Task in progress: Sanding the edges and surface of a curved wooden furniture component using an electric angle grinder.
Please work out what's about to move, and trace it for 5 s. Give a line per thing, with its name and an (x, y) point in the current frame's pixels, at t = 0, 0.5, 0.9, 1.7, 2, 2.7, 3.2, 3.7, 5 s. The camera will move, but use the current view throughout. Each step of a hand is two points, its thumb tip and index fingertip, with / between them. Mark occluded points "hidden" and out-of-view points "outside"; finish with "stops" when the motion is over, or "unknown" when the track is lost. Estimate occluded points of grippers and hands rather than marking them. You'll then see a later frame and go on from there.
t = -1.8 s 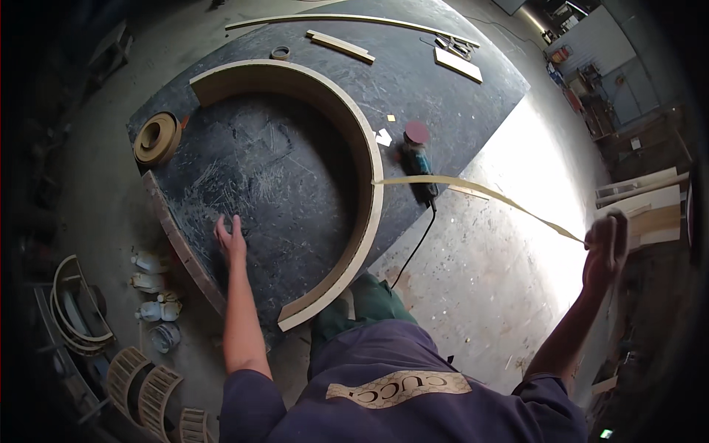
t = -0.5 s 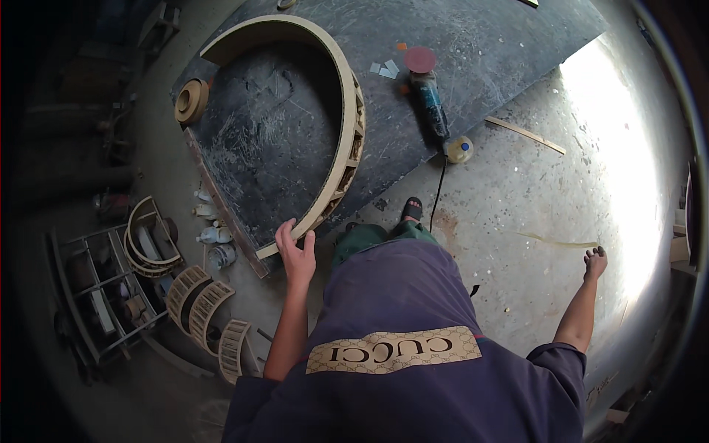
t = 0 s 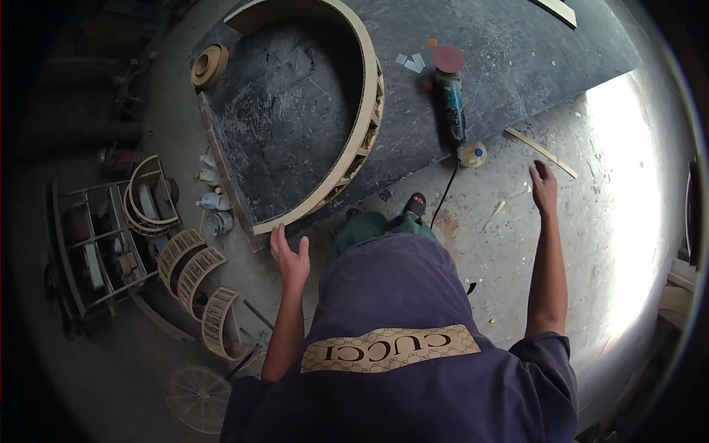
curved wooden furniture component: (369, 100) (369, 100) (369, 100) (369, 100) (369, 100) (369, 100) (382, 155) stops
electric angle grinder: (452, 100) (456, 94) (445, 136) (305, 287) (295, 295) (267, 266) (243, 252) (250, 248) (246, 248)
left hand: (305, 236)/(281, 221) (339, 219)/(302, 201) (374, 225)/(353, 193) (324, 337)/(348, 327) (310, 342)/(327, 340) (287, 230)/(274, 211) (292, 223)/(291, 207) stops
right hand: (534, 168)/(539, 161) (451, 108)/(466, 103) (458, 153)/(454, 145) (390, 295)/(387, 248) (365, 311)/(362, 259) (296, 278)/(324, 247) (261, 275)/(273, 239) (270, 270)/(289, 235) (266, 272)/(281, 236)

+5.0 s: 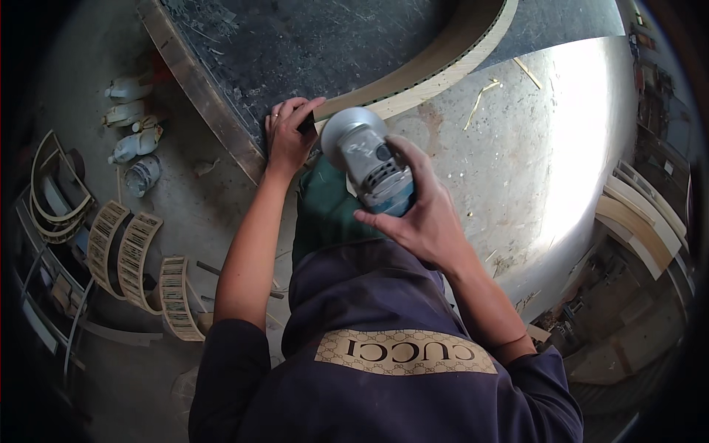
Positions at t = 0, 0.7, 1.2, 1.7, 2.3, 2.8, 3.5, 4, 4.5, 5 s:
curved wooden furniture component: (493, 33) (481, 41) (473, 43) (486, 31) (488, 27) (493, 16) (491, 13) (499, 7) (487, 28) (490, 28)
electric angle grinder: (377, 175) (465, 140) (411, 153) (487, 106) (463, 122) (523, 73) (514, 71) (535, 67) (429, 145) (484, 116)
left hand: (323, 125)/(322, 98) (313, 124)/(317, 99) (308, 124)/(312, 101) (301, 128)/(306, 105) (305, 131)/(302, 107) (299, 132)/(298, 110) (300, 135)/(295, 114) (299, 130)/(298, 109) (308, 127)/(307, 104) (310, 127)/(307, 104)
right hand: (363, 218)/(394, 137) (435, 161)/(475, 101) (404, 195)/(422, 118) (476, 142)/(492, 78) (466, 166)/(467, 95) (515, 101)/(522, 48) (513, 111)/(513, 50) (522, 81)/(532, 37) (433, 186)/(439, 114) (474, 153)/(490, 89)

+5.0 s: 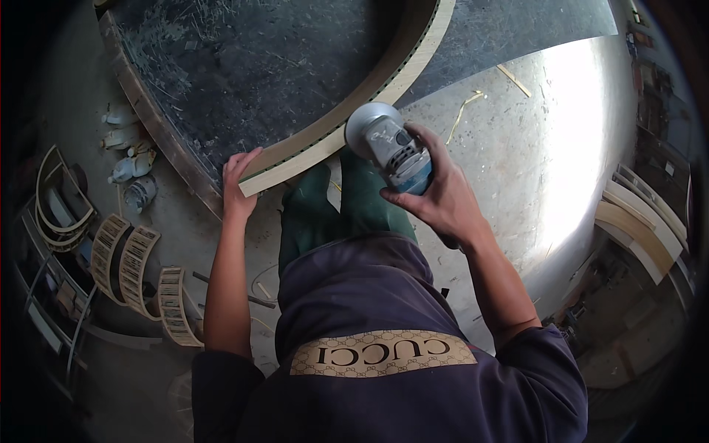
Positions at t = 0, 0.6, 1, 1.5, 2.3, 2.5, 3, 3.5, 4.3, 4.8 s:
curved wooden furniture component: (421, 53) (422, 53) (427, 48) (428, 49) (430, 51) (425, 52) (422, 33) outside (502, 18) (470, 43)
electric angle grinder: (401, 158) (355, 187) (399, 154) (333, 195) (363, 186) (321, 201) (446, 104) (501, 108) (517, 149) (495, 162)
left hand: (262, 169)/(258, 147) (260, 167)/(258, 146) (257, 168)/(259, 147) (263, 168)/(263, 145) (264, 167)/(266, 143) (259, 168)/(262, 145) (258, 179)/(249, 157) (383, 121)/(343, 77) (374, 116)/(378, 88) (317, 117)/(320, 71)
right hand: (388, 198)/(410, 127) (357, 225)/(368, 152) (384, 195)/(410, 124) (329, 233)/(343, 160) (347, 219)/(380, 152) (327, 240)/(330, 170) (433, 139)/(449, 74) (483, 119)/(505, 78) (504, 157)/(523, 125) (482, 178)/(498, 136)

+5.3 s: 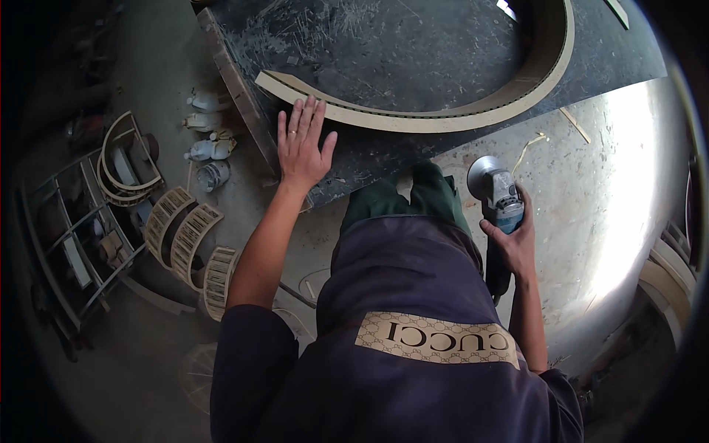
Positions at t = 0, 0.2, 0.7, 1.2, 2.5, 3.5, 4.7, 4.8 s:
curved wooden furniture component: (487, 115) (476, 120) (461, 125) (447, 135) (460, 134) stops
electric angle grinder: (502, 207) (480, 212) (444, 201) (371, 172) (420, 166) (474, 160) (542, 148) (533, 150)
left hand: (334, 134)/(321, 101) (301, 115)/(291, 88) (274, 72)/(270, 63) (265, 79)/(264, 70) (254, 78)/(260, 70) (245, 80)/(247, 74) stops
right hand: (483, 223)/(514, 183) (459, 230)/(495, 187) (416, 220)/(463, 178) (354, 201)/(395, 151) (400, 191)/(438, 147) (458, 184)/(489, 142) (524, 155)/(551, 131) (513, 161)/(542, 135)

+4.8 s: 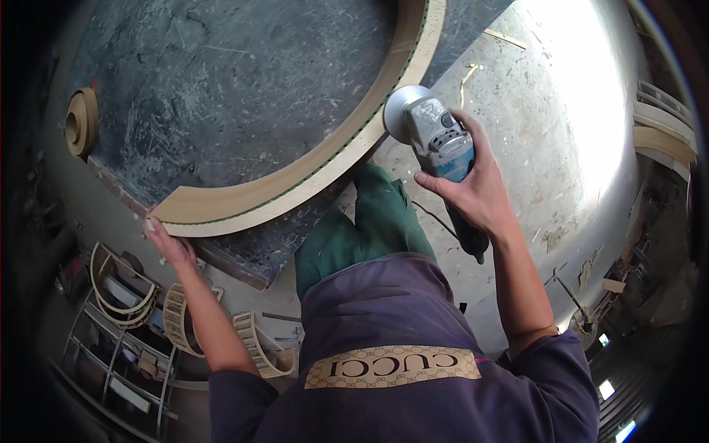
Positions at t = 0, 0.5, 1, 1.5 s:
curved wooden furniture component: (371, 127) (361, 145) (359, 143) (351, 150)
electric angle grinder: (443, 145) (277, 258) (344, 229) (244, 260)
left hand: (152, 219)/(153, 206) (158, 208)/(158, 197) stops
right hand: (419, 179)/(451, 114) (286, 285)/(285, 228) (324, 257)/(357, 197) (257, 288)/(248, 235)

